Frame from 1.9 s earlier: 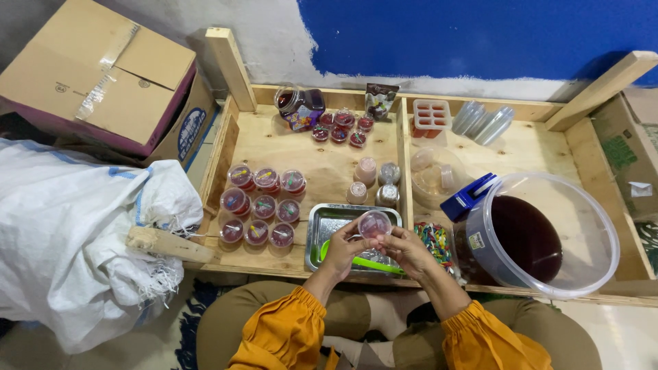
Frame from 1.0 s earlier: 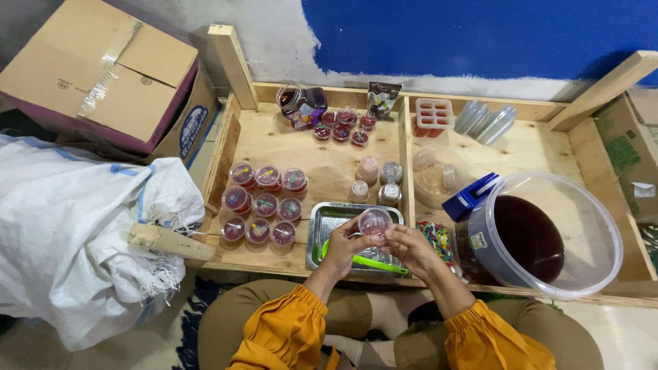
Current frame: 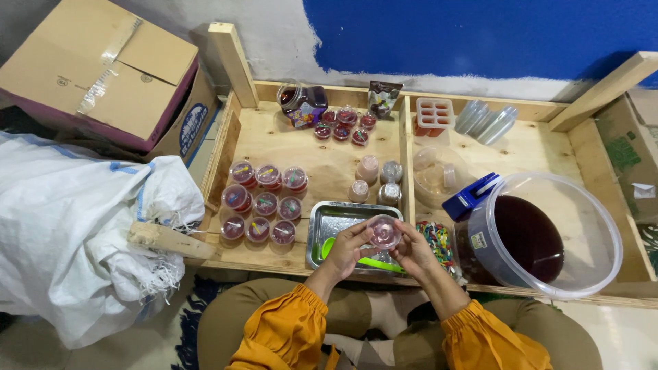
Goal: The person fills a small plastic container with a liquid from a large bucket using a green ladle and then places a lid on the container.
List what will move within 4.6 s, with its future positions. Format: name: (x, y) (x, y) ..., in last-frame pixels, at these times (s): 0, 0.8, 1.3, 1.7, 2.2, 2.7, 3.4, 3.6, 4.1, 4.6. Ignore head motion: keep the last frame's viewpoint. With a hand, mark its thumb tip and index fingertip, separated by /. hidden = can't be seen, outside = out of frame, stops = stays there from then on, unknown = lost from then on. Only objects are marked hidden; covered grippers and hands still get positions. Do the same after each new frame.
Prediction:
lidded cup of red liquid: (383, 233) (384, 244) (379, 247) (380, 253) (381, 255) (390, 234) (386, 227) (386, 227) stops
left hand: (376, 229)/(377, 217) (378, 235)/(381, 225) (374, 225)/(378, 228) (376, 233)/(376, 236) (379, 234)/(378, 237) (386, 237)/(380, 221) (382, 234)/(375, 212) (386, 239)/(377, 213) (382, 233)/(369, 212) (380, 233)/(371, 213)
right hand: (397, 218)/(394, 230) (390, 219)/(381, 233) (383, 224)/(373, 235) (383, 227)/(373, 236) (379, 231)/(374, 237) (394, 214)/(385, 226) (386, 224)/(385, 224) (387, 226)/(390, 228) (401, 209)/(394, 219) (425, 237)/(428, 230)

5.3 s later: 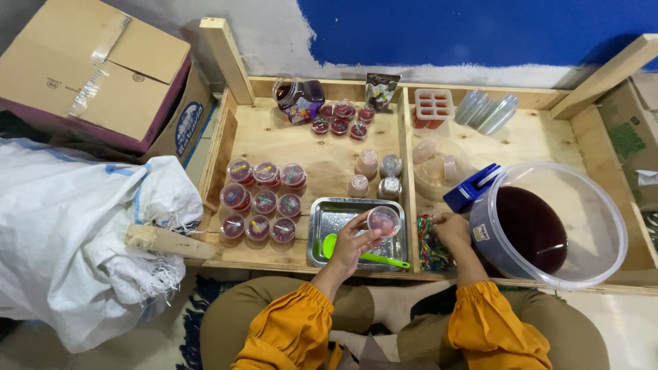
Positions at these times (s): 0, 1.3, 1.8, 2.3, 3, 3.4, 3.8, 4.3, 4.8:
lidded cup of red liquid: (382, 223) (382, 225) (373, 233) (336, 230) (270, 203) (259, 199) stops
tiny green plastic spoon: hidden (389, 219) (376, 226) (339, 225) (271, 199) (258, 199) (260, 192) stops
left hand: (380, 231)/(372, 211) (384, 233)/(374, 212) (371, 238)/(364, 219) (334, 233)/(328, 216) (261, 203)/(255, 198) (251, 203)/(249, 206) (257, 199)/(256, 203) (266, 198)/(269, 202) (298, 197)/(306, 199)
right hand: (435, 227)/(433, 221) (388, 222)/(391, 219) (376, 228)/(383, 231) (349, 221)/(357, 217) (284, 198)/(289, 190) (271, 197)/(274, 191) (271, 194)/(276, 189) (274, 196)/(279, 191) (319, 204)/(322, 196)

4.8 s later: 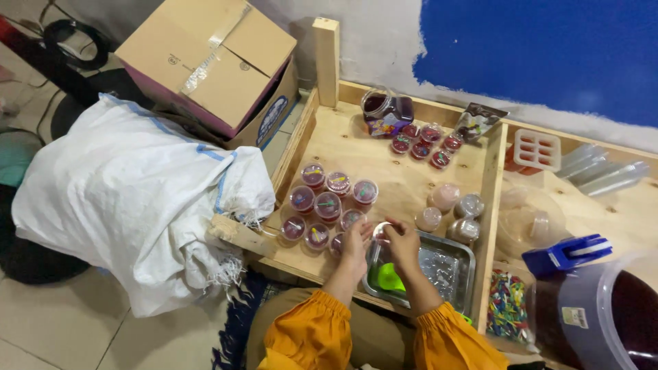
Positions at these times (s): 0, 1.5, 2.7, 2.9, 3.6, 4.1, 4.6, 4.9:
green ladle: (406, 288) (406, 288) (406, 288) (406, 288) (404, 280) (450, 252) outside outside
small empty clear cup: hidden (428, 216) (406, 224) (406, 225) (410, 232) (428, 259) (437, 271) (441, 270)
left hand: (366, 215)/(370, 217) (425, 222)/(410, 211) (417, 231)/(397, 213) (418, 230)/(397, 214) (409, 227)/(398, 228) (431, 260)/(427, 249) (445, 285)/(438, 254) (449, 286)/(442, 255)
right hand: (384, 227)/(387, 218) (416, 250)/(429, 223) (444, 224)/(440, 224) (440, 222)/(434, 225) (427, 288)/(428, 288) (483, 282)/(477, 267) outside outside

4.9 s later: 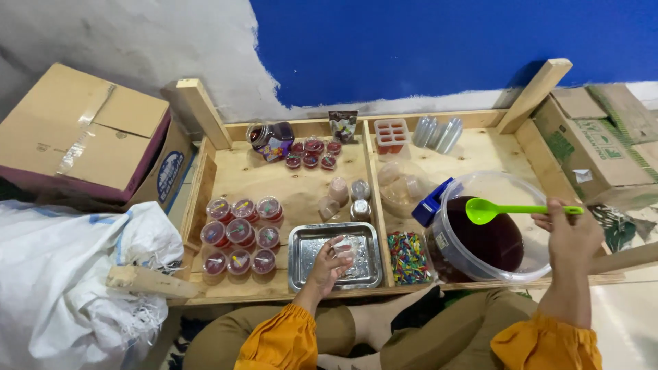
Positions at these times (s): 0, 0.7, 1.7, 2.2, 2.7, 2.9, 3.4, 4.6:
green ladle: (516, 210) (483, 227) (485, 225) (482, 213) (488, 226) (484, 238) (491, 219) (487, 229)
right hand: (549, 200)/(549, 201) (475, 224)/(479, 227) (474, 224)/(475, 224) (508, 202)/(498, 204) (481, 224)/(483, 226) (474, 222)/(478, 233) (482, 219)/(483, 214) (478, 227)/(481, 230)

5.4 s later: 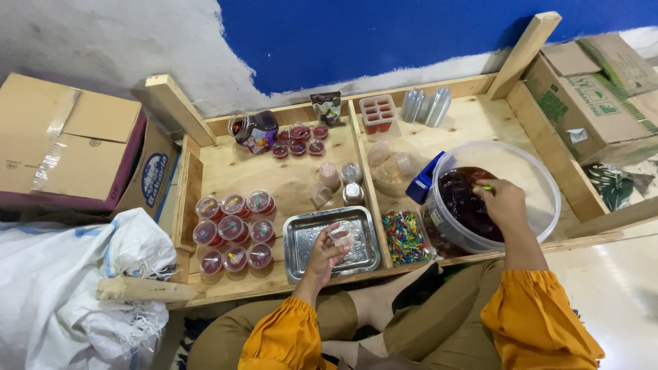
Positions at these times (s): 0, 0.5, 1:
green ladle: (485, 188) (469, 206) (480, 191)

